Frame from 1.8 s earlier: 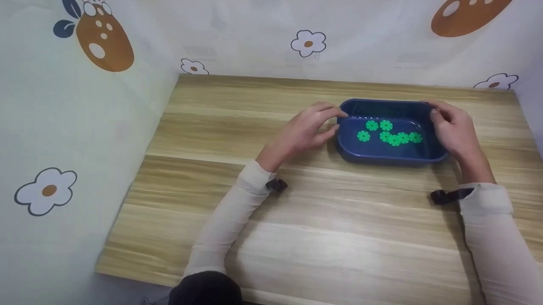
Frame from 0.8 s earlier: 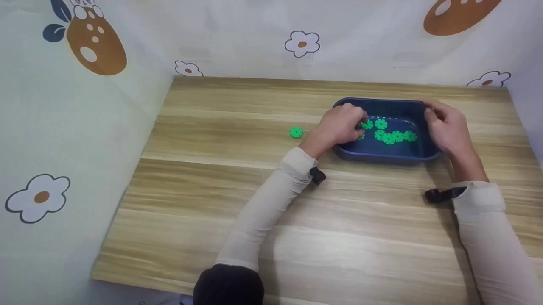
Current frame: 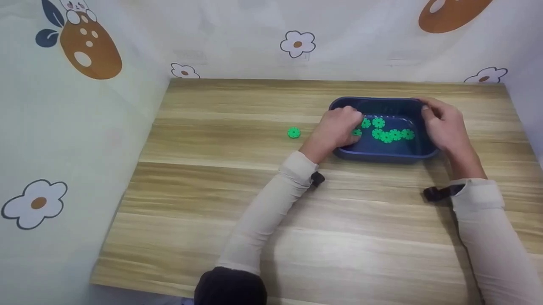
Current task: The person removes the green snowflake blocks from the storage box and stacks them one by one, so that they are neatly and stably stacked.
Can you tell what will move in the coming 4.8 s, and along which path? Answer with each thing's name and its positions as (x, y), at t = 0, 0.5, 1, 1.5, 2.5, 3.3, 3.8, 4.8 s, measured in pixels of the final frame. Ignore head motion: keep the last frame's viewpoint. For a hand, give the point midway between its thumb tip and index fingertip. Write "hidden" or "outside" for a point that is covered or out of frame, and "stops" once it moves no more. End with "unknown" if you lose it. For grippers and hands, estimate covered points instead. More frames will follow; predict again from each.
green snowflake block: (356, 133) (357, 133) (357, 132) (357, 132) (364, 120) (343, 111) (319, 116) (295, 129)
left hand: (354, 135) (353, 135) (354, 135) (354, 136) (363, 123) (343, 116) (319, 121) (293, 135)

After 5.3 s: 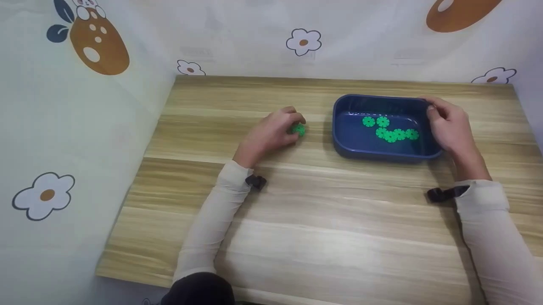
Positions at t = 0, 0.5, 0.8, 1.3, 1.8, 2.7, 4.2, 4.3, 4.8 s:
left hand: (296, 133) (298, 133) (299, 134) (298, 135) (304, 133) (330, 115) (380, 111) (378, 114) (369, 125)

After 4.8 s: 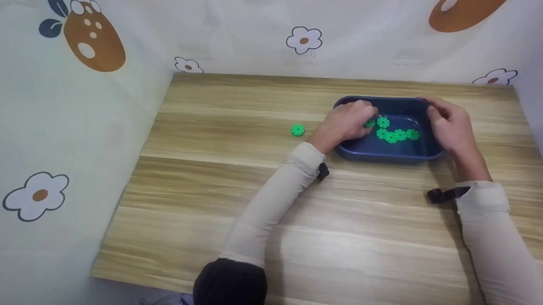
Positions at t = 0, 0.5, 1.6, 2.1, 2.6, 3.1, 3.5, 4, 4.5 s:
green snowflake block: (370, 123) (370, 125) (375, 112) (374, 104) (355, 103) (343, 104) (330, 107) (316, 114) (309, 117)
left hand: (370, 126) (367, 128) (376, 115) (374, 108) (355, 108) (343, 108) (329, 112) (316, 117) (309, 122)

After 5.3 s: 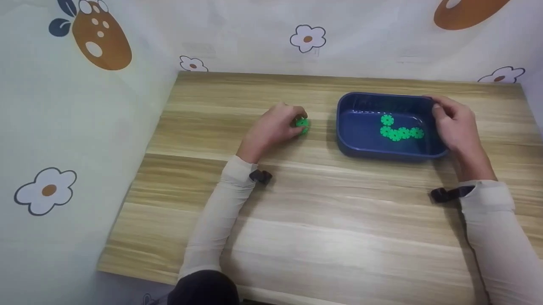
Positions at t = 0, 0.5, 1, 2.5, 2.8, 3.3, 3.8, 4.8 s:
left hand: (301, 127) (301, 130) (300, 130) (308, 123) (322, 119) (345, 115) (371, 110) (387, 129)

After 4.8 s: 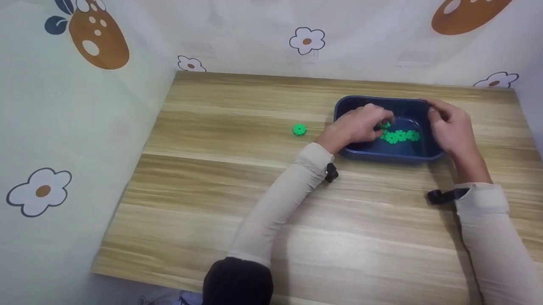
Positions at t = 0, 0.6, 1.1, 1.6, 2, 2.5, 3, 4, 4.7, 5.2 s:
green snowflake block: (384, 135) (384, 135) (381, 135) (380, 134) (385, 129) (393, 113) (365, 106) (315, 106) (300, 112) (299, 127)
left hand: (384, 132) (383, 138) (382, 140) (381, 140) (386, 132) (394, 115) (366, 109) (314, 110) (301, 116) (298, 131)

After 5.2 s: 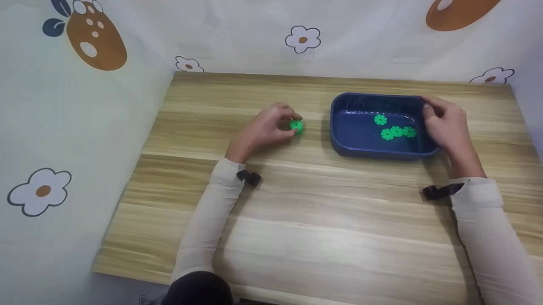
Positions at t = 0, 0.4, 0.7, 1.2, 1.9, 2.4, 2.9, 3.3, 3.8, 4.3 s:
left hand: (295, 129) (295, 131) (296, 131) (296, 131) (298, 132) (302, 128) (320, 115) (336, 110) (365, 115) (390, 124)

